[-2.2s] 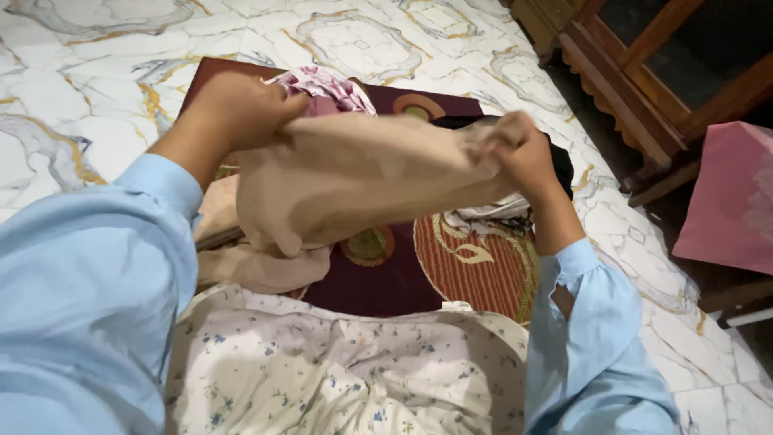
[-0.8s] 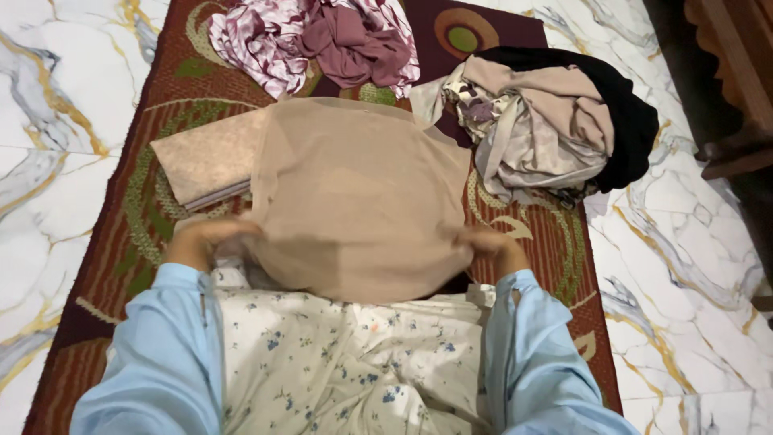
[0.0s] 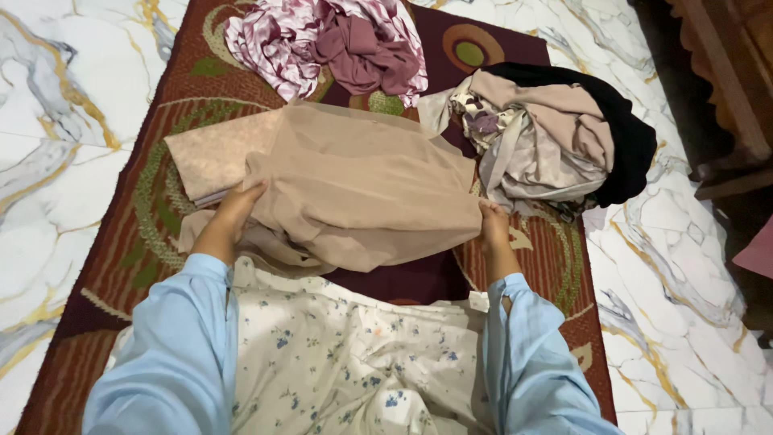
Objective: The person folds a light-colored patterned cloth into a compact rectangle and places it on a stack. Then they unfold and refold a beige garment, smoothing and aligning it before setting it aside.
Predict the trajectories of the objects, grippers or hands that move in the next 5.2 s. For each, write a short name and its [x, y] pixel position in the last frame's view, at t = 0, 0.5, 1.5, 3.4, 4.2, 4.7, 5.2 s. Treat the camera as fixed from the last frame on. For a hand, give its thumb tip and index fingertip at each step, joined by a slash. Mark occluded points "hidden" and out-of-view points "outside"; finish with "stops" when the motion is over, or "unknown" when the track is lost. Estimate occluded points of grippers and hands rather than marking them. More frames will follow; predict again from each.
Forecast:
beige sheer scarf: [356, 193] [359, 193] [374, 194] [304, 133] [416, 67] [437, 113] [394, 177]
left hand: [266, 179]/[268, 174] [263, 186]/[284, 202] [338, 221]/[329, 211] outside outside outside [291, 22]/[273, 12]
right hand: [481, 203]/[477, 201] [477, 205]/[470, 204] [468, 219]/[464, 219] [496, 143]/[472, 171] outside outside [589, 112]/[582, 101]

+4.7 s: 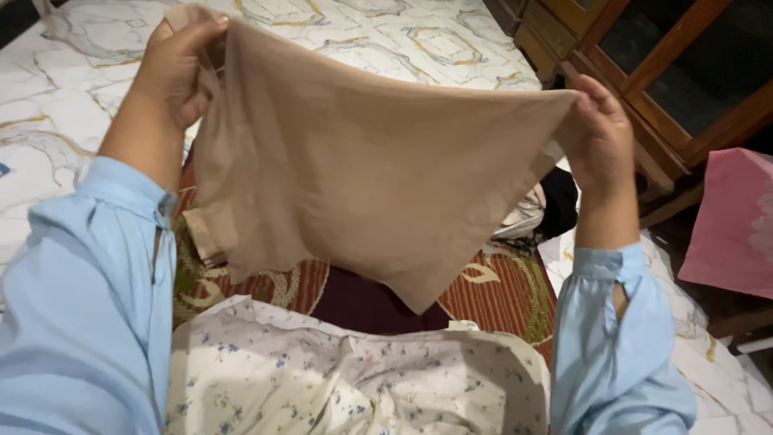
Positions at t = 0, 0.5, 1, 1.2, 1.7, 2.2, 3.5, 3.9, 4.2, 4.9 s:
beige sheer scarf: [362, 169] [357, 232] [406, 100] [349, 131] [359, 246] [374, 263] [382, 276] [382, 275] [392, 270] [375, 270]
left hand: [222, 25]/[219, 17] [269, 132]/[256, 128] [240, 60]/[213, 43] [248, 112]/[235, 93] [295, 296]/[296, 268] [331, 333]/[340, 337] [306, 289]/[288, 288] [292, 271]/[290, 276] [291, 286]/[285, 291] [290, 259]/[286, 258]
right hand: [581, 98]/[581, 78] [493, 165]/[487, 158] [596, 113]/[599, 101] [537, 190]/[534, 183] [490, 273]/[497, 286] [514, 298]/[527, 286] [366, 325]/[362, 321] [339, 284]/[344, 276] [326, 275]/[332, 271] [401, 218]/[402, 210]

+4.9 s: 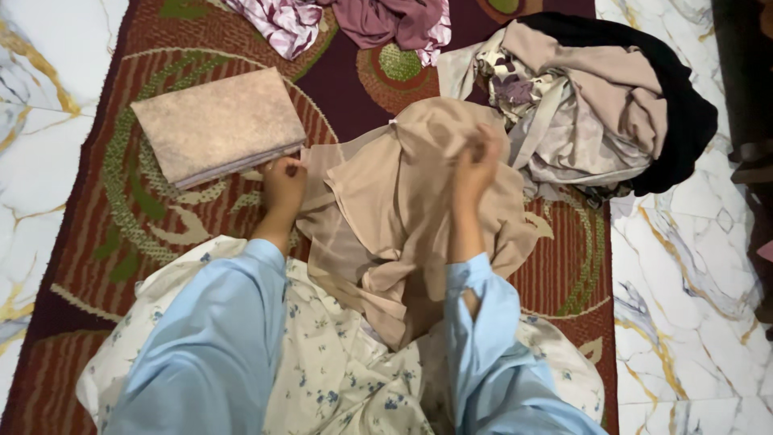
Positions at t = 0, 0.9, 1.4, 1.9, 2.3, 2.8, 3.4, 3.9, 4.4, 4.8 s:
beige sheer scarf: [411, 208] [417, 203] [422, 206] [451, 255] [464, 255] [460, 246] [461, 245] [462, 246] [461, 244] [456, 250]
left hand: [303, 168]/[298, 164] [299, 162]/[285, 146] [335, 161]/[331, 162] [423, 217]/[426, 211] [410, 238]/[414, 228] [410, 243]/[414, 236] [411, 247]/[415, 237] [401, 230]/[403, 223] [406, 238]/[407, 228] [387, 224]/[388, 219]
right hand: [462, 149]/[466, 139] [343, 171]/[343, 167] [367, 171]/[366, 172] [436, 227]/[433, 223] [439, 241]/[431, 238] [425, 241]/[421, 236] [428, 230]/[426, 240] [412, 246]/[412, 241] [420, 246]/[414, 235] [474, 233]/[486, 227]

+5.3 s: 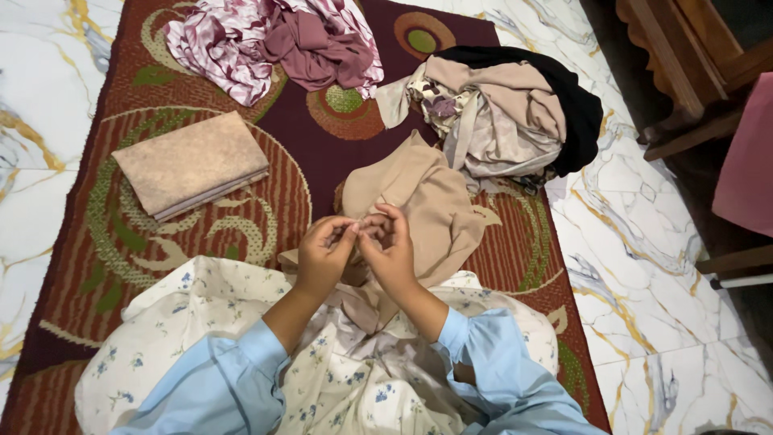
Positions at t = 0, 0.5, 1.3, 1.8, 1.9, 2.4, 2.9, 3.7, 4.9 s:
beige sheer scarf: [405, 224] [399, 228] [360, 263] [365, 263] [365, 263] [361, 264] [360, 261] [391, 64] [373, 180]
left hand: [355, 228]/[352, 223] [326, 223]/[328, 219] [275, 200]/[276, 208] [281, 201]/[279, 207] [282, 201]/[280, 207] [271, 202]/[276, 203] [267, 202]/[272, 201] outside [219, 46]/[220, 43]
right hand: [364, 235]/[378, 205] [362, 254]/[354, 218] [406, 215]/[413, 206] [435, 236]/[432, 228] [431, 231]/[429, 226] [411, 209]/[412, 209] [403, 202]/[404, 203] [700, 11]/[695, 19] [600, 90]/[600, 86]

